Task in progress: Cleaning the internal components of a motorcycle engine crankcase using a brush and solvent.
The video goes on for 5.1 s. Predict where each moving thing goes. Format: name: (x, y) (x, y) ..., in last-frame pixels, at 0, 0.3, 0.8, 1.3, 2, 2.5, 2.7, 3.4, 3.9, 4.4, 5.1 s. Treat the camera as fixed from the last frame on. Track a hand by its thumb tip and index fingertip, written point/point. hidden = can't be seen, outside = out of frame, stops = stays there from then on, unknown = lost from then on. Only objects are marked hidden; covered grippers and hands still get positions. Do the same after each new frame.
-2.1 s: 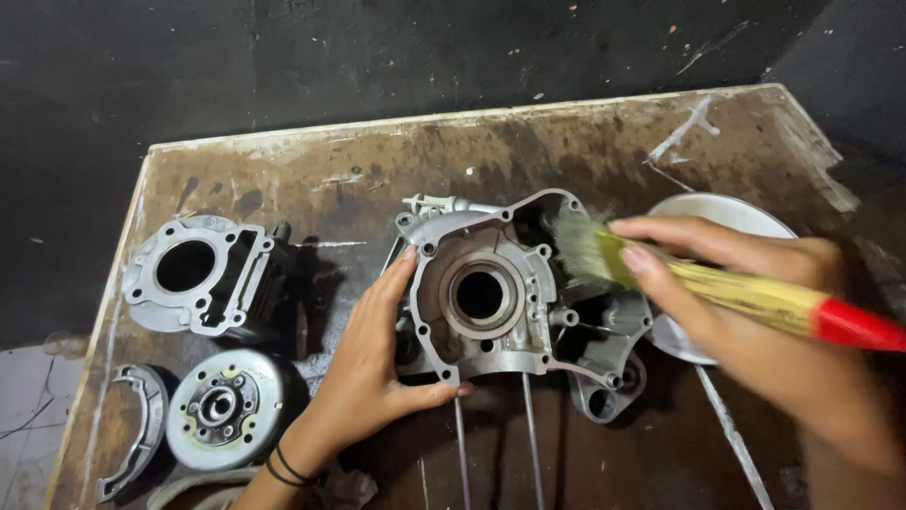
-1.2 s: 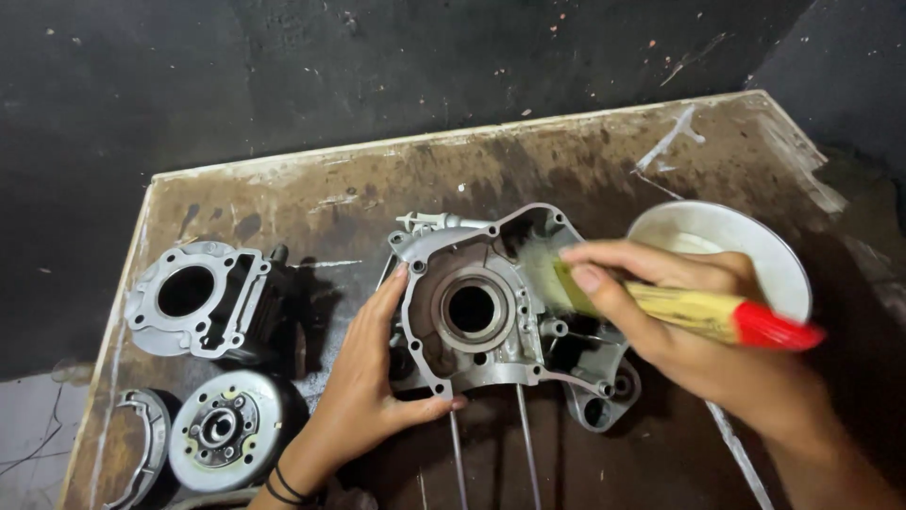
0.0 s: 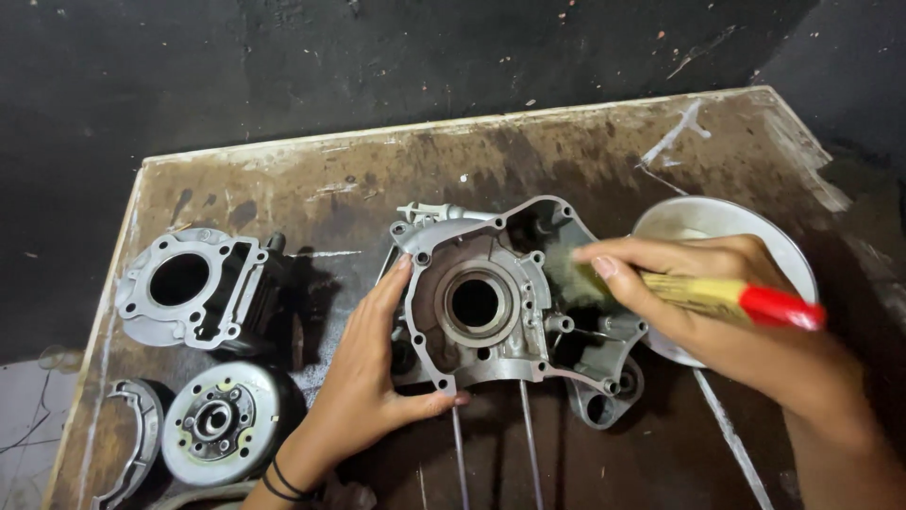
yellow paintbrush with red tip: (679, 290) (664, 272) (655, 277) (663, 282) (662, 247) (693, 250) (687, 252) (669, 259) (671, 254) (696, 242) (662, 257)
right hand: (608, 268)/(589, 257) (603, 258)/(588, 228) (588, 264)/(574, 243) (599, 282)/(587, 261) (610, 233)/(590, 231) (619, 220)/(595, 221) (616, 232)/(589, 237) (592, 240)/(571, 250) (596, 237)/(575, 249) (611, 219)/(590, 230) (589, 244)/(579, 258)

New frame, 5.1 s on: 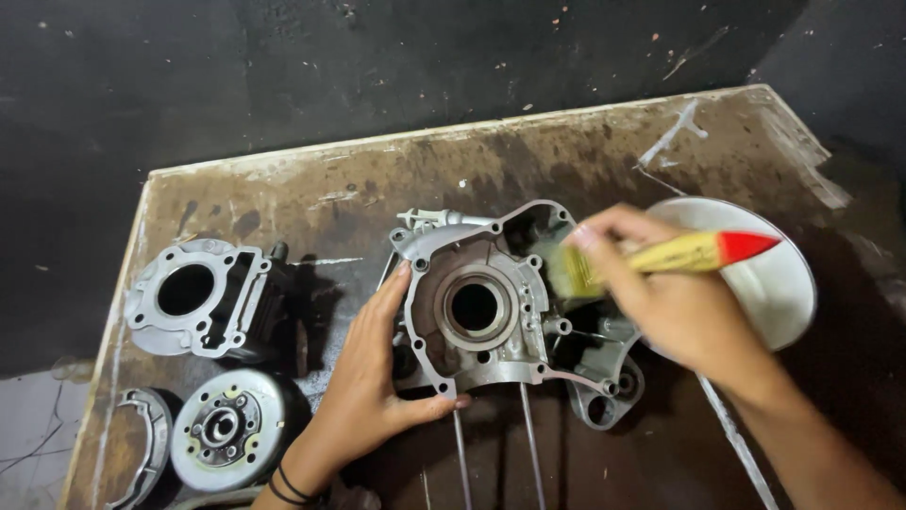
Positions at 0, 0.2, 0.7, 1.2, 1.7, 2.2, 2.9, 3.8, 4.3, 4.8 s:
yellow paintbrush with red tip: (654, 258) (699, 238) (680, 258) (644, 294) (652, 276) (758, 235) (624, 259) (612, 262) (584, 257) (619, 247)
right hand: (582, 246)/(573, 260) (623, 210)/(601, 219) (594, 245)/(583, 259) (568, 292)/(555, 280) (586, 292)/(575, 237) (702, 266)/(707, 244) (562, 256)/(553, 221) (597, 284)/(582, 236) (568, 277)/(559, 254) (597, 240)/(596, 221)

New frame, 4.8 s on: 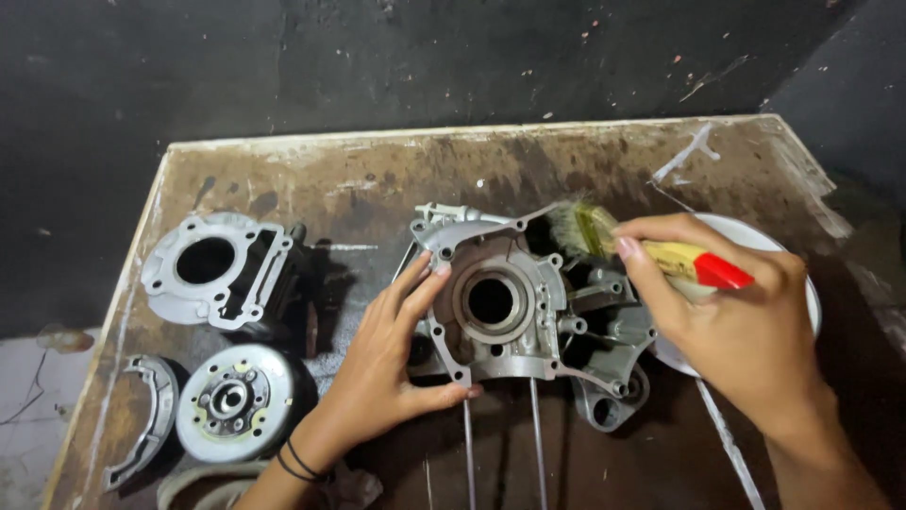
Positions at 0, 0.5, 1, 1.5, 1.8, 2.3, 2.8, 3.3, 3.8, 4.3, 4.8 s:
yellow paintbrush with red tip: (648, 251) (630, 247) (609, 253) (638, 254) (645, 242) (648, 235) (645, 245) (649, 242) (630, 242) (650, 218) (613, 235)
right hand: (627, 242)/(628, 225) (609, 258)/(598, 238) (607, 281)/(590, 259) (620, 278)/(607, 253) (633, 265)/(616, 242) (642, 249)/(626, 235) (634, 264)/(620, 247) (628, 253)/(618, 242) (609, 253)/(603, 235) (639, 221)/(641, 213) (597, 252)/(604, 235)

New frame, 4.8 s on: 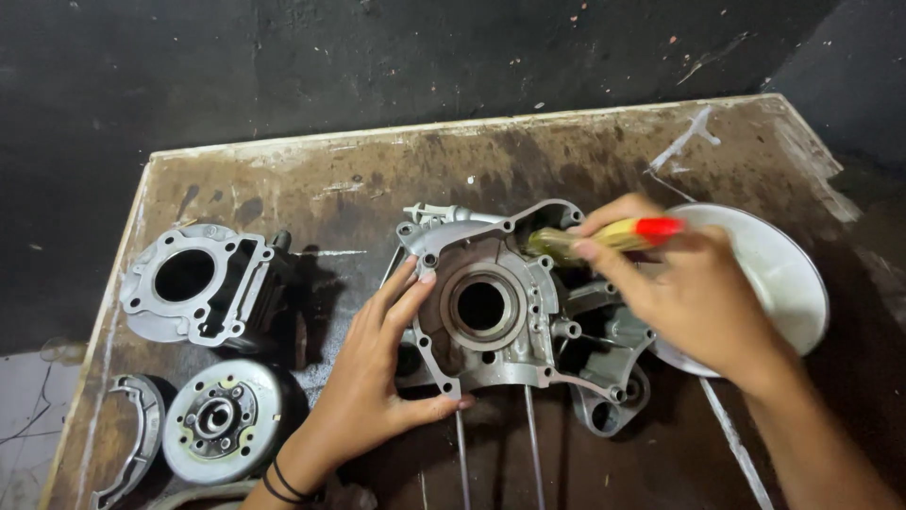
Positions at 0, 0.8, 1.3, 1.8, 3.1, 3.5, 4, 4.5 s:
yellow paintbrush with red tip: (602, 237) (603, 247) (619, 227) (645, 242) (696, 225) (623, 271) (651, 305) (661, 344)
right hand: (585, 255)/(592, 237) (584, 257)/(588, 251) (603, 236)/(601, 227) (628, 247)/(631, 238) (702, 202)/(696, 200) (610, 303)/(610, 284) (643, 340)/(623, 303) (651, 369)/(621, 326)

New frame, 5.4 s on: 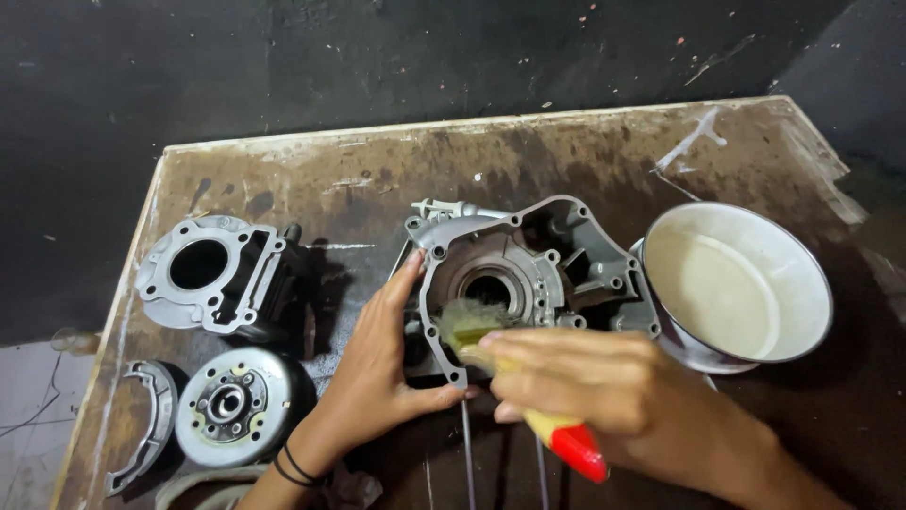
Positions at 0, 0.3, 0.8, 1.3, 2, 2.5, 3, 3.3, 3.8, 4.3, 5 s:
yellow paintbrush with red tip: (521, 390) (519, 370) (578, 360) (597, 374) (682, 381) (656, 375) (636, 370) (631, 376) (642, 351) (661, 366) (658, 373)
right hand: (518, 402)/(494, 364) (520, 408)/(493, 377) (583, 402)/(548, 356) (600, 387)/(561, 357) (678, 412)/(658, 380) (647, 404)/(636, 379) (636, 399)/(621, 374) (632, 405)/(621, 381) (630, 377)/(619, 355) (647, 400)/(639, 372) (630, 401)/(619, 375)

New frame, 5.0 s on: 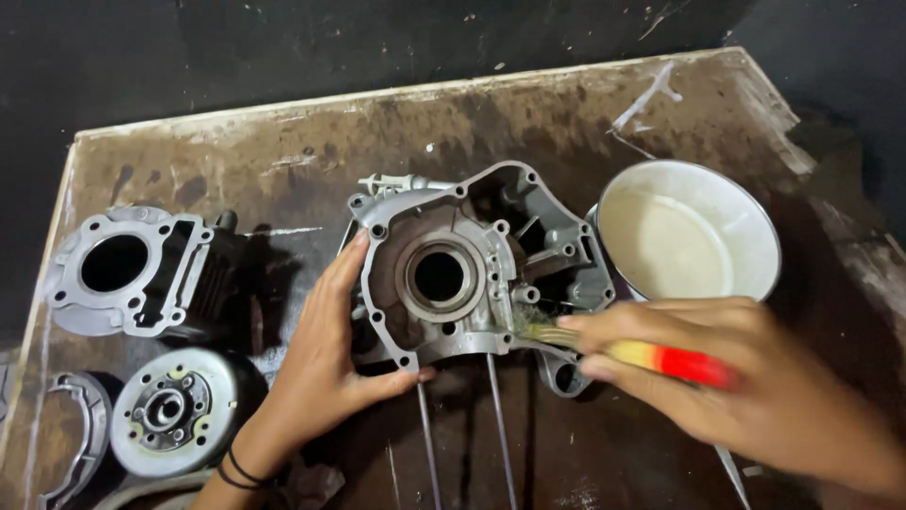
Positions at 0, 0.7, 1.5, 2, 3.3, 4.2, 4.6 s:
yellow paintbrush with red tip: (616, 348) (574, 366) (784, 240) (773, 210) (613, 355) (647, 353) (591, 346)
right hand: (589, 379)/(578, 353) (600, 389)/(557, 341) (833, 252)/(838, 243) (743, 224)/(745, 212) (608, 384)/(581, 353) (614, 356)/(599, 330) (598, 376)/(585, 346)

